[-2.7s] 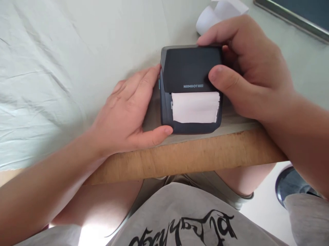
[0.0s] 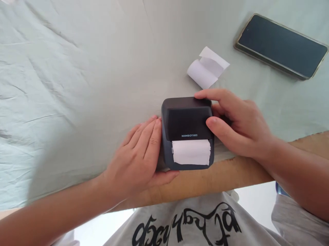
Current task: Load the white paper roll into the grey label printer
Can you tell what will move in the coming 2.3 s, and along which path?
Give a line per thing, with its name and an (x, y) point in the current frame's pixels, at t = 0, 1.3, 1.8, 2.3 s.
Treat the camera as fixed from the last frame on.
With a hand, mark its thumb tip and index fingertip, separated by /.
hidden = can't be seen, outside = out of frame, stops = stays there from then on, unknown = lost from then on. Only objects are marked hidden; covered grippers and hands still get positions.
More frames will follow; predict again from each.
grey label printer: (188, 133) (188, 130) (187, 128) (188, 127)
white paper roll with wide black core: (191, 152) (191, 152) (192, 129) (286, 53)
left hand: (181, 172)/(167, 119) (177, 166)/(163, 122) (179, 165)/(165, 122) (175, 159)/(164, 123)

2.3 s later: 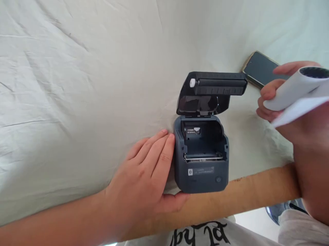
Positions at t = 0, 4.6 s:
white paper roll with wide black core: (296, 89) (266, 88)
right hand: (286, 80)/(255, 82) (231, 108)/(222, 104)

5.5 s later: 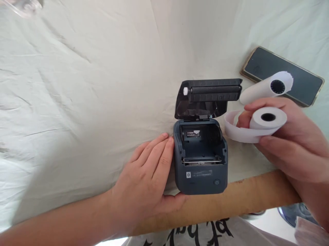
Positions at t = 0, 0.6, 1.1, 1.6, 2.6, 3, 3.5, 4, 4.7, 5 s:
white paper roll with narrow core: (263, 123) (240, 122) (241, 130) (241, 126) (206, 132) (206, 140) (204, 152) (205, 157) (208, 177) (208, 177)
left hand: (184, 180)/(174, 142) (184, 179)/(174, 143) (181, 177)/(175, 141) (182, 180)/(182, 135) (184, 182)/(179, 141) (183, 181)/(176, 142) (185, 182)/(188, 147) (170, 176)/(199, 175) (180, 181)/(191, 163) (177, 176)/(188, 154)
right hand: (248, 129)/(238, 115) (238, 130)/(234, 127) (228, 133)/(227, 124) (224, 134)/(222, 118) (207, 134)/(211, 140) (211, 142)/(209, 149) (212, 158)/(211, 169) (227, 143)/(222, 122) (209, 152)/(209, 132) (208, 151)/(205, 133)

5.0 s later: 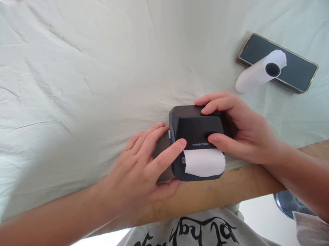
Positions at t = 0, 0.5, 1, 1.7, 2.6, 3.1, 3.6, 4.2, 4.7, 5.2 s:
white paper roll with narrow core: (204, 163) (204, 163) (204, 163) (204, 163) (204, 163) (196, 138) (217, 121) (246, 98) (235, 105) (236, 105)
left hand: (173, 165)/(183, 141) (175, 167)/(172, 131) (176, 165)/(172, 130) (147, 144)/(148, 138) (163, 162)/(138, 187) (162, 160)/(139, 187) (160, 158)/(137, 186) (157, 158)/(139, 181) (158, 157)/(140, 182) (156, 159)/(139, 184)
right hand: (203, 136)/(199, 116) (211, 120)/(210, 112) (212, 136)/(206, 112) (207, 143)/(202, 114) (203, 117)/(211, 122) (183, 134)/(206, 127) unknown

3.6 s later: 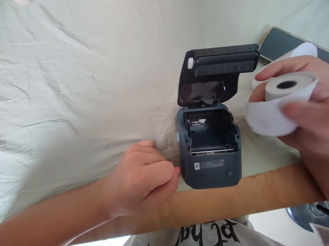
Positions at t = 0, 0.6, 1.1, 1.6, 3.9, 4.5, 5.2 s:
white paper roll with wide black core: (296, 56) (296, 56) (296, 56) hidden hidden (210, 131) (209, 144)
white paper roll with narrow core: (234, 123) (269, 98) (254, 107) (258, 108) stops
left hand: (169, 162)/(147, 191) (166, 161)/(150, 186) (167, 160)/(150, 187) (166, 162)/(149, 190) (169, 162)/(148, 193) (170, 165)/(155, 191) (179, 173)/(200, 160)

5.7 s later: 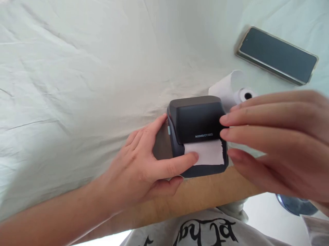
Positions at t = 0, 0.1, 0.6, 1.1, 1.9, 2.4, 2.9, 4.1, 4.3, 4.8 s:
grey label printer: (197, 135) (196, 136) (196, 136) (196, 137) (197, 136) (197, 137) (197, 137) (196, 134) (195, 134) (197, 144)
left hand: (174, 168)/(190, 155) (174, 168)/(191, 155) (170, 164)/(186, 140) (171, 166)/(184, 139) (172, 166)/(171, 122) (160, 148)/(153, 168) (151, 141)/(156, 150) (184, 176)/(173, 124) (183, 171)/(175, 123) (184, 176)/(175, 132)
right hand: (224, 146)/(222, 139) (214, 156)/(205, 144) (211, 158)/(190, 148) (207, 165)/(197, 158) (225, 148)/(243, 166) (225, 129)/(255, 152) (227, 129)/(251, 149) (221, 143)/(236, 151) (218, 140)/(230, 151) (222, 159)/(234, 162)

